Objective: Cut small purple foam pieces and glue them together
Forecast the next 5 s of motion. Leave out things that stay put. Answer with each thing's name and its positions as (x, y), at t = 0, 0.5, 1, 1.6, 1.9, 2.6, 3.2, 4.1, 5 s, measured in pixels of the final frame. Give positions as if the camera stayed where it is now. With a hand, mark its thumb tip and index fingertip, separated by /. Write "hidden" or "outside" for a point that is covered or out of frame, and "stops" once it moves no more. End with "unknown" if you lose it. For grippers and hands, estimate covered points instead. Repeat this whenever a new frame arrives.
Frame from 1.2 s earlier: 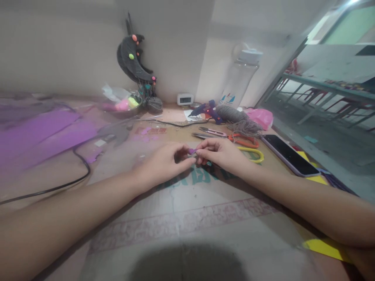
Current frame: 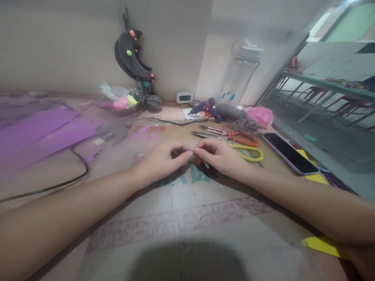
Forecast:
left hand: (193, 154)/(189, 162) (191, 157)/(189, 163) (186, 141)/(188, 148) (178, 134)/(174, 145) (181, 135)/(177, 154) (185, 149)/(191, 142) (190, 148)/(189, 156) (186, 154)/(186, 157) (198, 156)/(199, 158)
right hand: (192, 151)/(196, 157) (193, 152)/(195, 158) (193, 152)/(196, 158) (194, 150)/(197, 156) (194, 150)/(197, 154) (193, 149)/(198, 154) (194, 148)/(198, 154) (192, 144)/(197, 150) (194, 144)/(195, 152)

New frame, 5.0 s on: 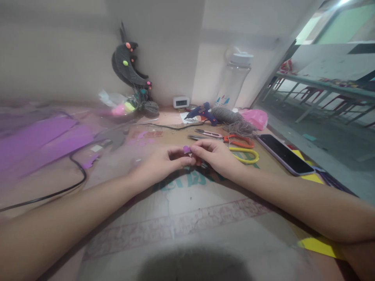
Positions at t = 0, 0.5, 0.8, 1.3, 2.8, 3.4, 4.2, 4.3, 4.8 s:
small purple foam piece: (187, 150) (194, 140) (200, 133) (189, 146) (205, 130) (197, 140) (186, 152) (185, 151) (184, 147)
gray twine strand: hidden hidden hidden hidden (216, 162) (210, 160) (202, 157) (202, 157) (190, 149)
left hand: (193, 160)/(194, 162) (193, 170)/(194, 174) (195, 189)/(199, 190) (188, 156)/(191, 158) (201, 184)/(202, 161) (180, 157)/(184, 161) (185, 149)/(180, 158) (184, 148)/(180, 156) (181, 146)/(179, 153)
right hand: (188, 148)/(190, 156) (196, 138)/(198, 146) (202, 132)/(203, 140) (192, 144)/(192, 151) (206, 129)/(208, 136) (198, 136)/(200, 144) (207, 129)/(211, 123) (212, 125)/(220, 128) (191, 159)/(183, 160)

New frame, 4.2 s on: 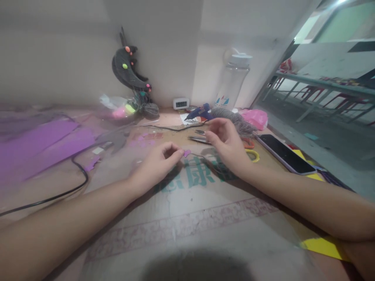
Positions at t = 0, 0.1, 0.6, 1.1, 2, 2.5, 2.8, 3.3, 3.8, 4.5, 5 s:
small purple foam piece: (187, 153) (186, 152) (185, 149) (190, 156) (190, 154) (189, 153) (189, 155) (181, 145) (181, 147) (188, 155) (191, 161)
gray twine strand: (202, 158) (202, 158) (191, 150) hidden hidden (192, 149) (193, 150) (190, 148) (202, 158) (195, 152) (196, 155)
left hand: (185, 150)/(181, 159) (184, 149)/(180, 157) (181, 147)/(179, 154) (188, 155)/(185, 162) (188, 155)/(184, 164) (187, 156)/(185, 163) (188, 155)/(186, 165) (181, 145)/(179, 154) (180, 147)/(178, 155) (187, 154)/(182, 162) (190, 160)/(186, 168)
right hand: (207, 130)/(211, 124) (212, 126)/(220, 129) (192, 160)/(184, 161) (191, 153)/(188, 148) (190, 153)/(194, 164) (193, 150)/(198, 165) (194, 153)/(197, 166) (192, 150)/(200, 153) (228, 103)/(231, 111) (196, 152)/(197, 152) (195, 148)/(199, 155)

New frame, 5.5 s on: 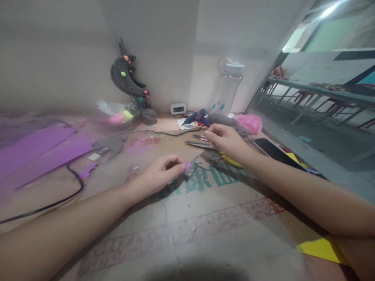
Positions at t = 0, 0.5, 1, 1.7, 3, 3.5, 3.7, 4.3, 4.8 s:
small purple foam piece: (187, 166) (182, 156) (185, 160) (178, 153) (180, 156) stops
pink thread snips: (200, 137) (200, 137) (203, 137) (196, 159) (190, 158) (190, 159) (191, 159) (191, 159) (195, 156)
gray twine strand: (201, 162) (197, 162) (200, 166) (187, 152) hidden hidden hidden hidden (186, 152)
left hand: (187, 164)/(182, 174) (182, 154)/(178, 164) (183, 159)/(179, 170) (177, 151)/(171, 165) (178, 154)/(172, 167) stops
right hand: (203, 131)/(211, 140) (206, 145)/(211, 155) (209, 139)/(203, 136) (194, 163)/(188, 151) (194, 159)/(191, 153) (195, 160)/(190, 154) (195, 160)/(191, 154) (194, 160)/(190, 155) (197, 159)/(190, 149)

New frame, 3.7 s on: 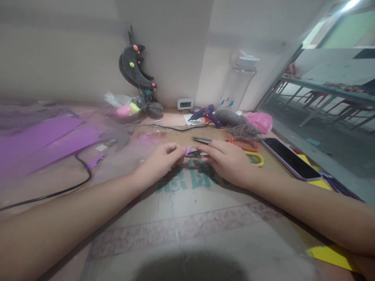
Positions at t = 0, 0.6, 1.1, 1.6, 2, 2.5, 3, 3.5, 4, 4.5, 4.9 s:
small purple foam piece: (188, 151) (188, 151) (188, 152) (187, 150) (187, 149) (188, 151) (188, 154) (184, 147) (186, 152) (186, 147) (183, 143)
pink thread snips: (199, 155) (199, 155) (204, 152) (200, 154) (200, 154) (199, 152) (201, 151) (201, 151) (200, 152) (190, 190) (193, 196)
left hand: (185, 150)/(179, 162) (185, 150)/(179, 162) (186, 149)/(179, 161) (186, 148)/(180, 160) (186, 147)/(180, 160) (186, 148)/(179, 162) (189, 150)/(181, 163) (186, 146)/(178, 156) (187, 149)/(180, 160) (187, 146)/(180, 159) (184, 142)/(180, 153)
right hand: (203, 156)/(198, 150) (202, 156)/(197, 151) (205, 155)/(198, 145) (204, 155)/(198, 148) (204, 156)/(198, 148) (204, 155)/(198, 148) (204, 155)/(198, 146) (205, 154)/(199, 147) (205, 155)/(199, 147) (199, 202)/(189, 177) (201, 157)/(194, 154)

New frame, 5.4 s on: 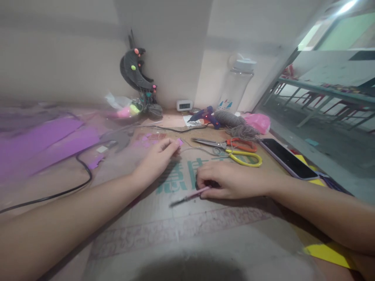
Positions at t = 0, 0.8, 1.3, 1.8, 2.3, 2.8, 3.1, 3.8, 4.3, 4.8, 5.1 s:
small purple foam piece: (180, 142) (178, 140) (184, 145) (193, 154) (195, 163) (193, 159) (192, 158) (194, 162) (194, 160) stops
pink thread snips: (192, 196) (207, 136) stops
gray twine strand: (200, 150) (189, 145) (199, 150) (200, 152) (200, 153) (200, 154) hidden hidden hidden hidden hidden
left hand: (181, 141)/(179, 153) (180, 140)/(177, 152) (182, 147)/(181, 157) (192, 158)/(190, 165) (193, 165)/(189, 173) (189, 158)/(187, 165) (188, 157)/(186, 164) (189, 161)/(188, 168) (193, 157)/(190, 163) (194, 160)/(189, 168) (196, 165)/(195, 170)
right hand: (201, 195)/(205, 194) (198, 177)/(183, 161) (206, 167)/(222, 189) (200, 153)/(199, 159) (195, 159)/(197, 164) (200, 161)/(194, 145) (197, 158)/(198, 157) (198, 157)/(199, 164) (196, 159)/(198, 164) (196, 158)/(199, 165) (198, 156)/(200, 162)

